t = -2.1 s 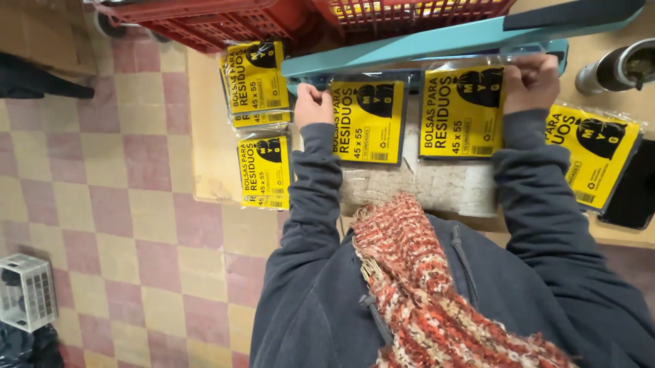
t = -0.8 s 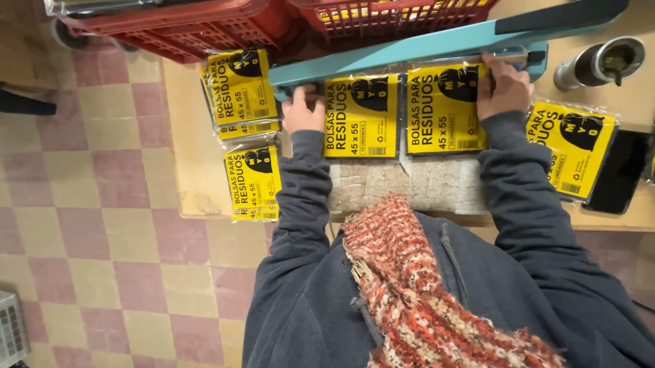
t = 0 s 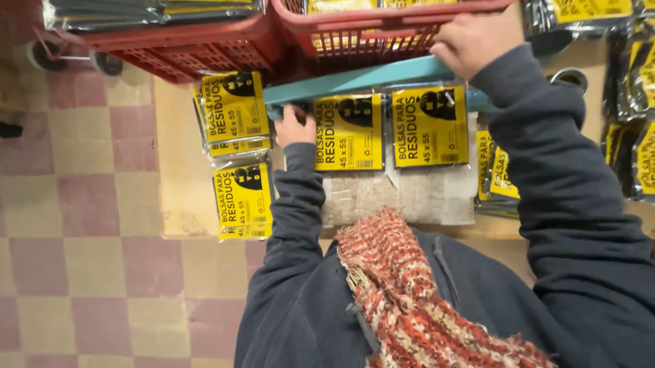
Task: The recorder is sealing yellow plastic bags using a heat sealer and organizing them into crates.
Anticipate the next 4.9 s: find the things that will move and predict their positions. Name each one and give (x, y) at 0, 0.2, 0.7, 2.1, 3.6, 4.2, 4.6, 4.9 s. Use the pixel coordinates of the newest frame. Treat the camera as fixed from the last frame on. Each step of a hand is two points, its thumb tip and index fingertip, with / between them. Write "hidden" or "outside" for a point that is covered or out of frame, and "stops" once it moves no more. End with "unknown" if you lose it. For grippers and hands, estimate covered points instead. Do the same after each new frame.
teal heat sealer: (399, 82) (388, 86) (383, 91) (385, 73) (393, 84) stops
yellow packet of trash bags: (349, 131) (349, 131) (349, 131) (349, 131) (421, 161) (508, 163) (522, 170) (522, 170)
yellow packet of trash bags: (430, 126) (430, 126) (430, 126) (430, 126) (434, 162) (506, 171) (523, 169) (536, 168)
yellow packet of trash bags: (226, 203) (226, 203) (226, 203) (226, 203) (226, 203) (239, 198) (248, 194) (256, 191)
left hand: (308, 113)/(299, 111) (302, 116)/(294, 117) (229, 184)/(207, 184) (226, 162)/(209, 164) (395, 146)/(388, 133) (238, 189)/(211, 183) (234, 187)/(223, 179) (236, 198)/(221, 183)
right hand: (442, 46)/(450, 42) (423, 70)/(428, 64) (449, 79)/(457, 65) (454, 62)/(457, 57) (440, 163)/(454, 144) (512, 158)/(523, 145) (346, 191)/(343, 175) (319, 195)/(309, 170)

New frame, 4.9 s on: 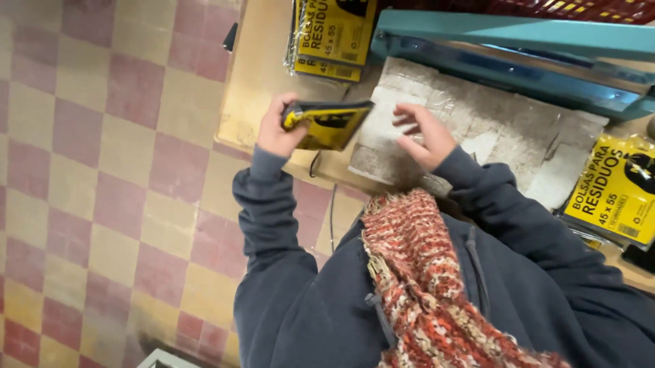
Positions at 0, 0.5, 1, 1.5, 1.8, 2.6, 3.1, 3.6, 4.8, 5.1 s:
teal heat sealer: (517, 56) (517, 56) (517, 56) (517, 56) (517, 56) (517, 56) (517, 56) (517, 56) (521, 29) (501, 37)
yellow packet of trash bags: (642, 173) outside outside outside outside outside outside outside hidden hidden
yellow packet of trash bags: (327, 125) (447, 144) (440, 116) (438, 96) (441, 80) stops
yellow packet of trash bags: (332, 119) (501, 137) (533, 118) (546, 112) (546, 112) (546, 112) (529, 121) (525, 97) (524, 95) (523, 101)
left hand: (307, 122)/(297, 102) (401, 108)/(401, 101) (427, 60)/(418, 58) (400, 57)/(396, 53) (401, 40)/(389, 46) (404, 42)/(400, 34) (487, 166)/(516, 134) (492, 150)/(518, 118) (489, 132)/(512, 114) (491, 130)/(510, 118)
right hand: (401, 138)/(399, 108) (545, 123)/(536, 122) (575, 75)/(589, 69) (483, 60)/(483, 61) (483, 41)/(494, 42) (499, 42)/(501, 39) (582, 89)/(608, 87) (591, 49)/(607, 52) (604, 4)/outside (569, 33)/(588, 25)

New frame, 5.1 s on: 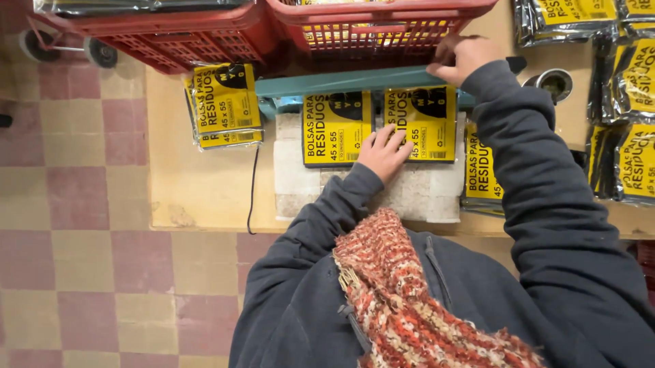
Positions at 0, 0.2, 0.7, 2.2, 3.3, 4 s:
teal heat sealer: (384, 81) (381, 83) (376, 92) (393, 90) (390, 76) (390, 76)
yellow packet of trash bags: (337, 128) (337, 128) (337, 128) (337, 128) (351, 120) (360, 106)
yellow packet of trash bags: (421, 125) (420, 125) (440, 135) (440, 135) (423, 115) (451, 127)
small stack of yellow packets: (225, 99) (225, 99) (220, 111) (240, 169) (241, 175) (241, 175)
left hand: (400, 155)/(409, 142) (401, 155)/(409, 143) (251, 135)/(239, 135) (222, 168)/(205, 163) (328, 117)/(314, 114) (332, 104)/(322, 104)
right hand: (429, 69)/(441, 60) (429, 71)/(441, 56) (444, 79)/(458, 71) (450, 80)/(463, 75) (438, 106)/(461, 97) (470, 114)/(473, 98)

